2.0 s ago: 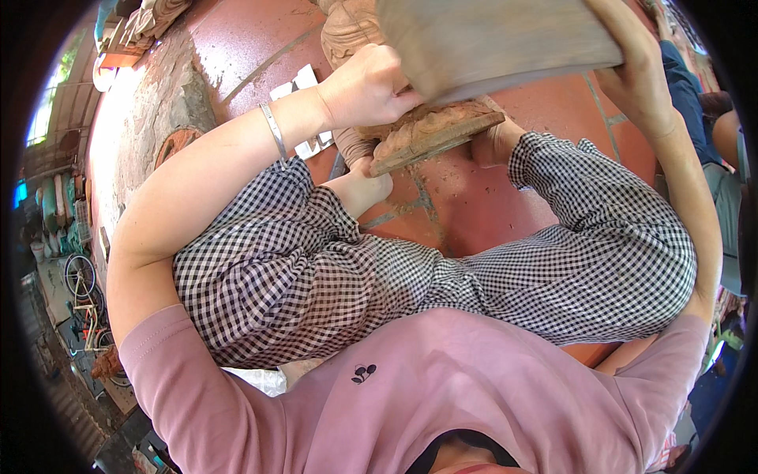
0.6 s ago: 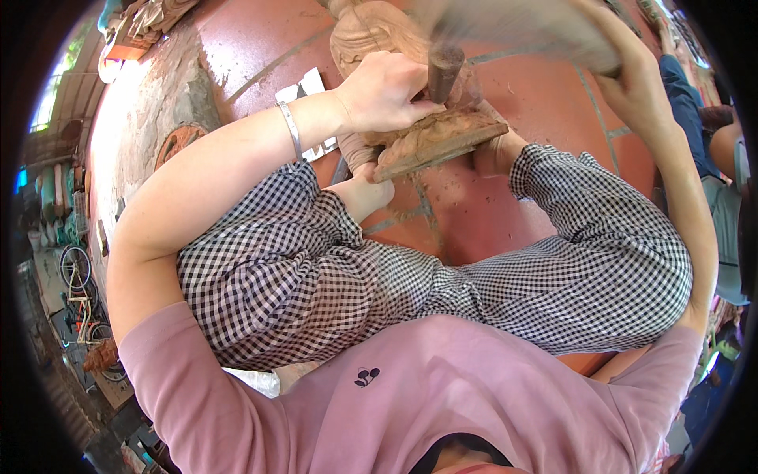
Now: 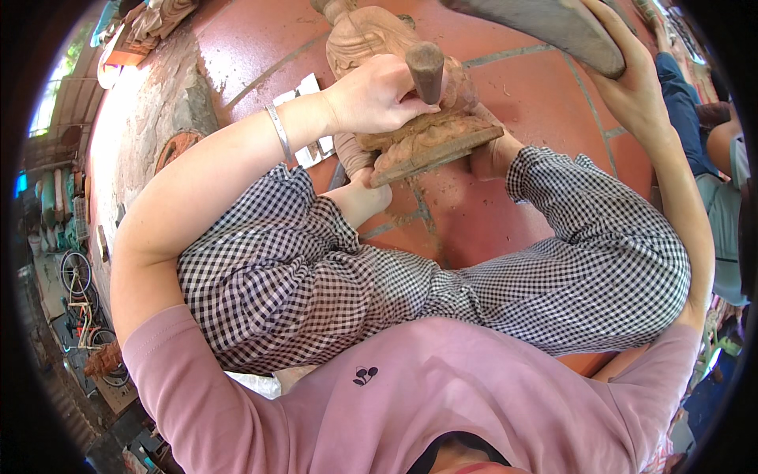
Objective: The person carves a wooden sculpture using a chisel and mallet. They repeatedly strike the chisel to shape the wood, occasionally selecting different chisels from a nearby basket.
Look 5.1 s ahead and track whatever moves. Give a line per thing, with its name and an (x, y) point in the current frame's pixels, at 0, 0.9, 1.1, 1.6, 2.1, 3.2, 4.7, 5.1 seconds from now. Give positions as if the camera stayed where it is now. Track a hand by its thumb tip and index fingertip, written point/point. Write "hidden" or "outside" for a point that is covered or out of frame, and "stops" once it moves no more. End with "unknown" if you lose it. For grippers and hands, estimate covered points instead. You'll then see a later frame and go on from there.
long wooden block mallet: (557, 21) (523, 27) (516, 34) (574, 11) (537, 58) (532, 56) (583, 83) (582, 77)
brown wooden-handled chisel: (428, 78) (437, 84) (434, 90) (440, 85) (403, 92) (251, 33) hidden hidden
left hand: (429, 109)/(431, 98) (430, 108)/(437, 99) (424, 106)/(430, 97) (431, 107)/(433, 98) (424, 111)/(419, 109) (254, 46)/(253, 37) (190, 188)/(186, 191) (176, 206)/(179, 203)
right hand: (571, 52)/outside (580, 48)/outside (578, 52)/outside (596, 54)/outside (562, 76)/(542, 29) (553, 91)/(543, 50) (579, 106)/(574, 87) (582, 103)/(575, 82)

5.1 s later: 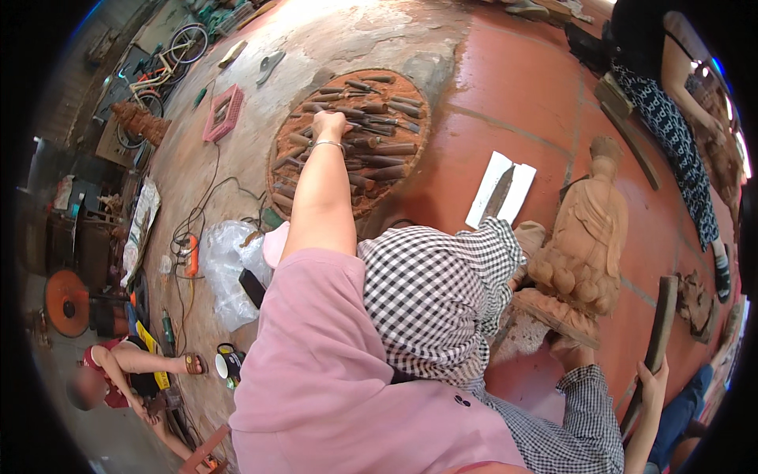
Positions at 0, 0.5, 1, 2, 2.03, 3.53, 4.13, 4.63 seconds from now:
long wooden block mallet: (656, 350) (657, 346) (657, 343) (647, 352) (647, 352) (648, 347) (654, 344) (667, 334)
thick round-handled chisel: hidden hidden hidden hidden hidden (313, 161) (530, 104) (622, 292)
left hand: (338, 117)/(341, 117) (290, 149)/(295, 152) (327, 143)/(332, 136) (345, 87)/(345, 89) (347, 87)/(346, 89) (298, 151)/(298, 157) (507, 64)/(505, 65) (614, 306)/(635, 291)
right hand: (641, 364)/(650, 348) (640, 363)/(649, 346) (642, 364)/(650, 351) (634, 371)/(643, 354) (634, 371)/(643, 354) (634, 375)/(643, 356) (638, 365)/(652, 342) (647, 357)/(663, 338)

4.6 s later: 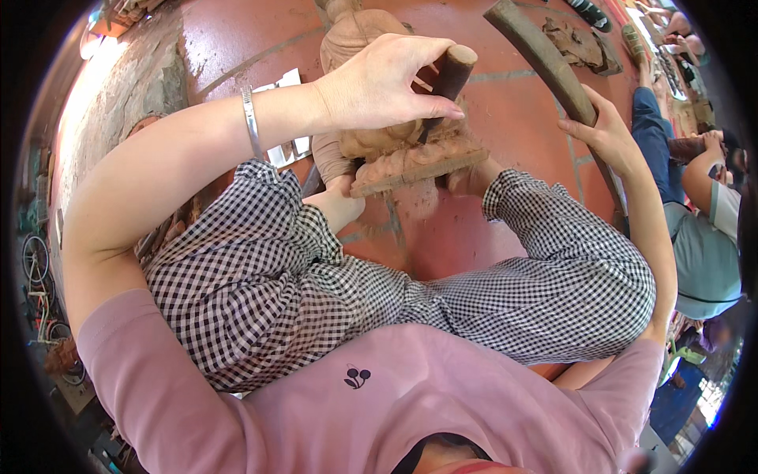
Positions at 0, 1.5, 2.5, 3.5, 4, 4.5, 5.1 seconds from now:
long wooden block mallet: (563, 85) (606, 84) (587, 82) (575, 83) (544, 49) (548, 94) (553, 88)
thick round-handled chisel: (445, 85) (452, 92) (434, 100) (446, 94) (422, 103) (416, 111) (415, 122)
left hand: (450, 107)/(462, 72) (452, 125)/(451, 112) (440, 127)/(439, 110) (448, 122)/(449, 104) (430, 132)/(427, 105) (429, 141)/(434, 119) (423, 148)/(427, 130)
right hand: (560, 123)/(562, 92) (592, 88)/(597, 38) (571, 78)/(577, 29) (585, 92)/(581, 39) (568, 98)/(576, 43) (564, 112)/(554, 60) (570, 112)/(561, 62)

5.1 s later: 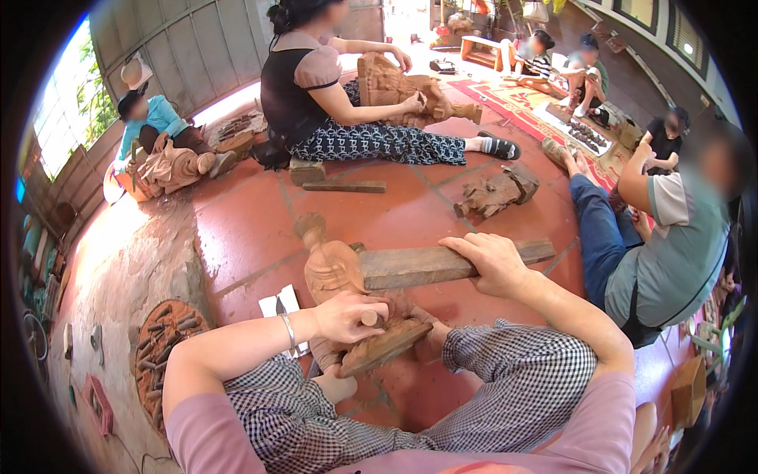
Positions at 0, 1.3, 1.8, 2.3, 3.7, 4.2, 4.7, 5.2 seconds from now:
long wooden block mallet: (450, 262) (450, 234) (460, 235) (441, 259) (441, 276) (442, 274) (463, 228) (466, 241)
thick round-handled chisel: (371, 319) (385, 289) (396, 301) (398, 302) hidden hidden (383, 282) (394, 294)
left hand: (380, 335)/(380, 322) (389, 309)/(382, 300) (396, 319)/(392, 304) (396, 318)/(393, 303) (390, 325)/(403, 300) (385, 331)/(393, 313) (391, 305)/(380, 293) (394, 316)/(388, 303)
right hand: (470, 270)/(446, 242) (457, 268)/(466, 244) (464, 264)/(465, 235) (477, 268)/(463, 243) (465, 277)/(455, 256) (467, 275)/(460, 254) (465, 259)/(465, 230) (473, 257)/(471, 231)

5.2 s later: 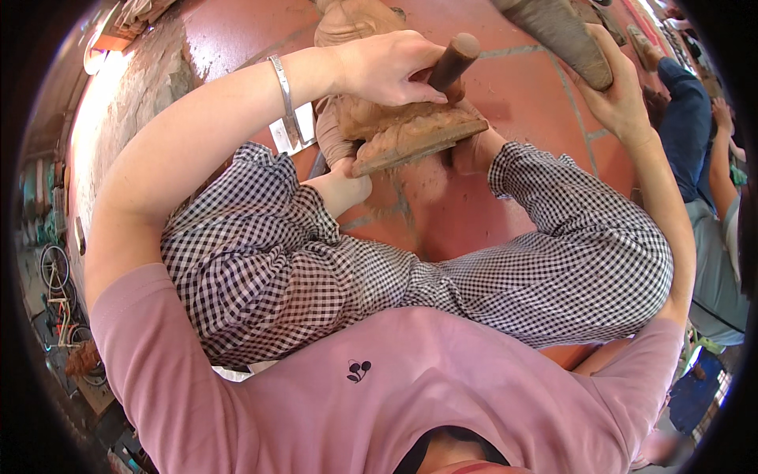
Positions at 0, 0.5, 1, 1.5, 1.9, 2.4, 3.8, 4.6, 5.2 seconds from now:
long wooden block mallet: (566, 38) (548, 38) (537, 36) (518, 38) (588, 34) (518, 35) (530, 37) (562, 38) (533, 40)
thick round-handled chisel: (448, 70) (448, 71) (446, 73) (444, 75) (444, 70) (441, 74) (435, 74) (433, 69) (427, 64)
left hand: (443, 100)/(435, 80) (438, 98)/(443, 83) (436, 100)/(443, 84) (436, 103)/(434, 83) (437, 100)/(433, 80) (437, 103)/(438, 84) (424, 99)/(433, 82) (424, 109)/(413, 84) (424, 81)/(428, 64)
right hand: (570, 62)/(576, 29) (568, 68)/(564, 31) (572, 64)/(568, 24) (569, 65)/(562, 27) (570, 62)/(569, 24) (573, 61)/(564, 18) (565, 57)/(564, 18) (571, 62)/(568, 21) (544, 75)/(550, 49)

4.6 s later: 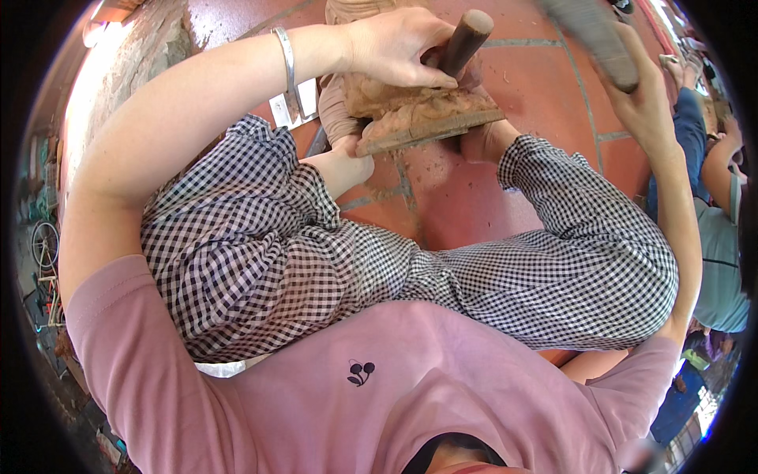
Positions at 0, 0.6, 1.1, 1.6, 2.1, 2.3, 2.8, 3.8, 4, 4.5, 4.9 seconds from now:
long wooden block mallet: (598, 41) (568, 37) (524, 68) (539, 47) (567, 44) (597, 64) (616, 81) (616, 88) (623, 83) (572, 79) (610, 77)
thick round-handled chisel: (459, 50) (456, 43) (437, 81) (436, 74) (447, 2) outside (476, 50) (502, 70) (485, 57) (487, 80) (496, 63)
left hand: (445, 90)/(436, 62) (450, 61)/(456, 43) (421, 79)/(445, 64) (422, 74)/(449, 62) (446, 20)/(435, 25) (501, 18)/(486, 26) (469, 80)/(468, 50) (483, 95)/(469, 61) (486, 94)/(477, 62) (489, 100)/(497, 67) (493, 93)/(505, 61)
right hand: (603, 66)/(607, 26) (576, 74)/(585, 50) (538, 101)/(539, 71) (547, 88)/(554, 61) (563, 79)/(570, 52) (577, 76)/(582, 51) (586, 71)/(597, 45) (606, 95)/(617, 63) (601, 85)/(613, 52) (605, 83)/(618, 54) (608, 77)/(618, 52)

